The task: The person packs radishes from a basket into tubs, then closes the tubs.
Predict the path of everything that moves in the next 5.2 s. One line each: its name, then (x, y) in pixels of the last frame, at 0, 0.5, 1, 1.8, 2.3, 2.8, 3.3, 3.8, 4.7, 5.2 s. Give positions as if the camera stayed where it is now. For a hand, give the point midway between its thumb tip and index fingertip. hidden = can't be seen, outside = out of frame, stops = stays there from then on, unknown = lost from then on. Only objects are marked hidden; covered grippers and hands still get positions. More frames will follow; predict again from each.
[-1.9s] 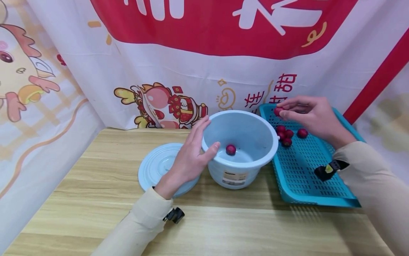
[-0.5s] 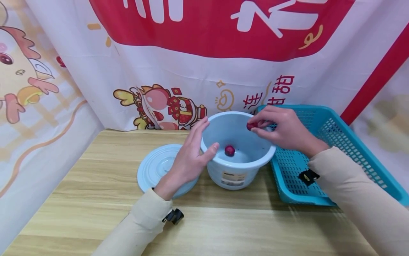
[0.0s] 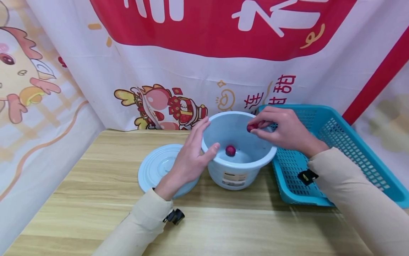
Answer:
small red radish: (251, 128) (251, 128) (251, 128) (241, 152) stops
right hand: (248, 130) (248, 130) (249, 129) (249, 128) (251, 126) (265, 111) (278, 108) (281, 116) (283, 135) (281, 139)

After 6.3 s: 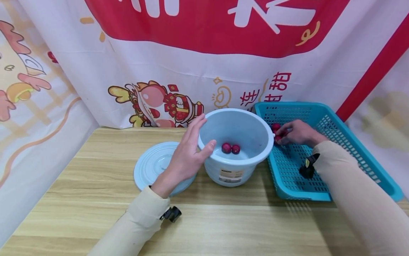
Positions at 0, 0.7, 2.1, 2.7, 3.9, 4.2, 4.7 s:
small red radish: (279, 139) (279, 136) (278, 110) (275, 108) (259, 116) (256, 119) (251, 124)
right hand: (274, 138) (274, 135) (275, 107) (272, 105) (257, 114) (255, 117) (249, 123)

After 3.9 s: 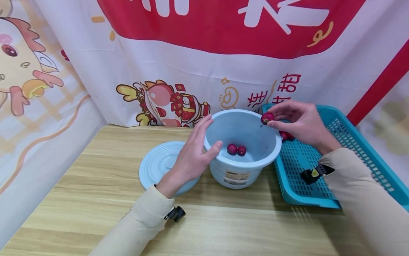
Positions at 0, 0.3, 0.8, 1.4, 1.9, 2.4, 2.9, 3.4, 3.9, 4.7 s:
small red radish: (267, 118) (264, 121) (258, 126) (255, 131) (255, 132) (238, 151) hidden hidden hidden hidden
right hand: (265, 116) (263, 119) (256, 124) (252, 131) (252, 131) (252, 130) (262, 119) (288, 108) (302, 109) (305, 116)

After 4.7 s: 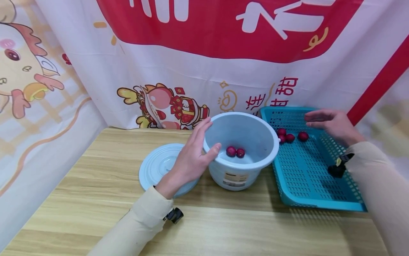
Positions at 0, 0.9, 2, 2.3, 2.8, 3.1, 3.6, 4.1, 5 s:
small red radish: (303, 137) (303, 137) (299, 137) (299, 139) (297, 142) (298, 140) (298, 126) (299, 118) (290, 114)
right hand: (302, 118) (299, 129) (297, 133) (296, 133) (294, 138) (294, 137) (296, 124) (296, 115) (288, 110)

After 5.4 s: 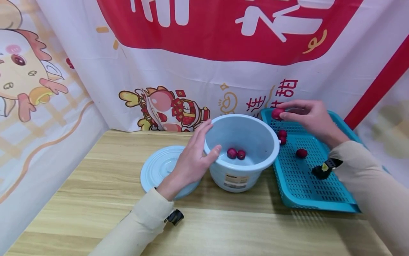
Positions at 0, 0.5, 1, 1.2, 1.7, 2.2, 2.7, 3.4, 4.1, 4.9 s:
small red radish: (277, 114) (263, 117) (256, 125) (255, 127) (255, 131) (255, 133) (254, 133) (246, 154) hidden hidden
right hand: (276, 111) (261, 114) (253, 123) (253, 126) (253, 129) (252, 132) (252, 133) (252, 131) (277, 121) (305, 124)

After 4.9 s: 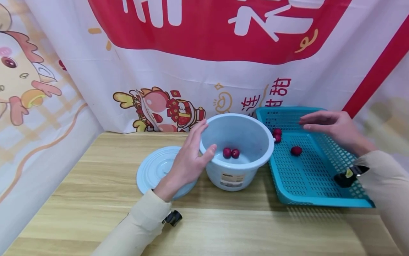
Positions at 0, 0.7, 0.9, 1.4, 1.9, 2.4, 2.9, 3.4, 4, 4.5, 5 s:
small red radish: (296, 151) (296, 151) (296, 151) (296, 151) (296, 150) (295, 150) (295, 139) (295, 128) (295, 123) (279, 120) (264, 120)
right hand: (299, 122) (296, 130) (294, 134) (293, 142) (292, 147) (290, 147) (290, 136) (293, 125) (294, 120) (279, 118) (263, 117)

